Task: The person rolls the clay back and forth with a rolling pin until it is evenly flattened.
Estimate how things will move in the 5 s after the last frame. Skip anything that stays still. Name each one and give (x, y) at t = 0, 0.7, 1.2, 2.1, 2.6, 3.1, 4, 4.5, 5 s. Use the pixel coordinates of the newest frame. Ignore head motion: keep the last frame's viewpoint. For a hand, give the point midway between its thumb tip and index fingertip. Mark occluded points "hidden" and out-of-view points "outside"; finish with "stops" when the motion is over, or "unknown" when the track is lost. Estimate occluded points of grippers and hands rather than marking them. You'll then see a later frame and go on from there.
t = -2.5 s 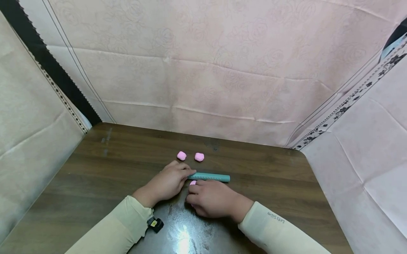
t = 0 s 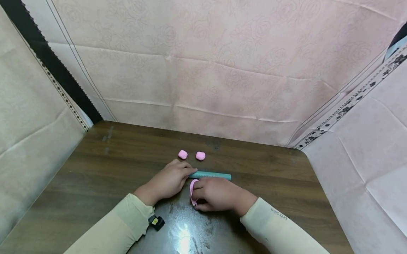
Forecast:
flat pink clay piece: (193, 191) (193, 191) (194, 191) (193, 189) (192, 187) (191, 187) (210, 163) (246, 160) (244, 167)
right hand: (194, 205) (193, 203) (195, 199) (197, 195) (194, 192) (193, 195) (210, 163) (246, 160) (244, 169)

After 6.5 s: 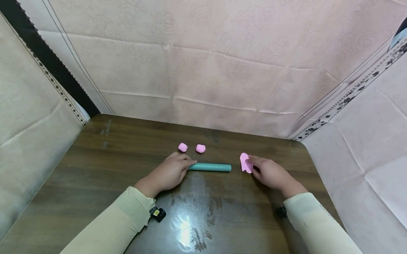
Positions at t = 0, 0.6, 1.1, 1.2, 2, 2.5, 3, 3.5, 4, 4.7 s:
teal rolling pin: (196, 167) (196, 167) (196, 167) (195, 167) (195, 167) (196, 168) (197, 167) (197, 167) (198, 169) (197, 176)
pink clay piece: (200, 148) (200, 148) (200, 148) (200, 148) (204, 173) (200, 181) stops
left hand: (192, 165) (190, 165) (190, 166) (190, 166) (191, 167) (190, 166) (190, 167) (189, 167) (189, 168) (189, 176)
right hand: (248, 165) (227, 151) (195, 147) (195, 148) (200, 173) (196, 181) (197, 179) (211, 167) (214, 171) (211, 176)

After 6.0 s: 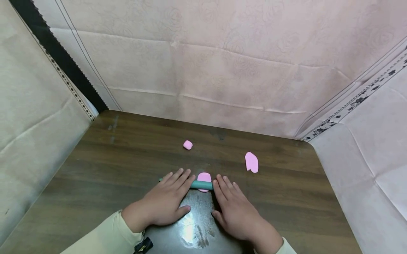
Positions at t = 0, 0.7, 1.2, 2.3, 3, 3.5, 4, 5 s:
teal rolling pin: (198, 185) (198, 191) (198, 188) (200, 171) (200, 165) (200, 168) (200, 175) (199, 191)
left hand: (192, 191) (189, 208) (191, 200) (197, 159) unknown
right hand: (211, 196) (210, 210) (207, 201) (208, 163) (208, 153) (208, 159) unknown

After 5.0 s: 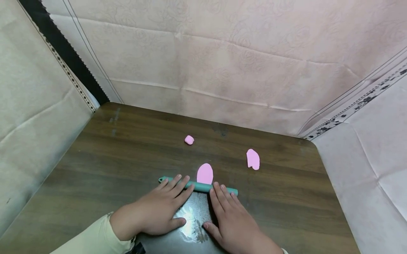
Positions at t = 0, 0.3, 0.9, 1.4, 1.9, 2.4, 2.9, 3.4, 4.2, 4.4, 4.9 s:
teal rolling pin: (199, 187) (199, 188) (200, 178) (201, 168) (201, 165) (201, 165) (201, 172) (200, 182) (200, 190) (200, 186) (200, 173)
left hand: (190, 203) (189, 207) (197, 181) (199, 161) (202, 151) (201, 149) (200, 165) (197, 186) (195, 208) (198, 198) (201, 168)
right hand: (206, 205) (205, 208) (206, 184) (207, 163) (208, 154) (208, 153) (207, 169) (205, 194) (202, 212) (203, 202) (206, 170)

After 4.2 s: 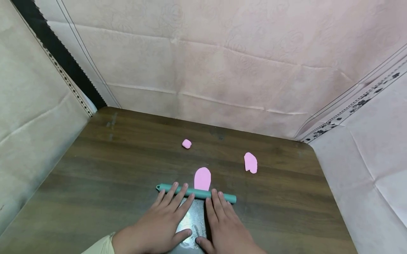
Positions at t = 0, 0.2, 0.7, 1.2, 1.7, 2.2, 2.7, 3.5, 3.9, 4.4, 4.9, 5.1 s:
teal rolling pin: (197, 193) (198, 190) (197, 177) (198, 173) (199, 170) (199, 182) (197, 194) (199, 180) (201, 170) (202, 169) (200, 181) (199, 185)
left hand: (192, 212) (195, 202) (199, 172) unknown
right hand: (199, 216) (200, 206) (203, 173) unknown

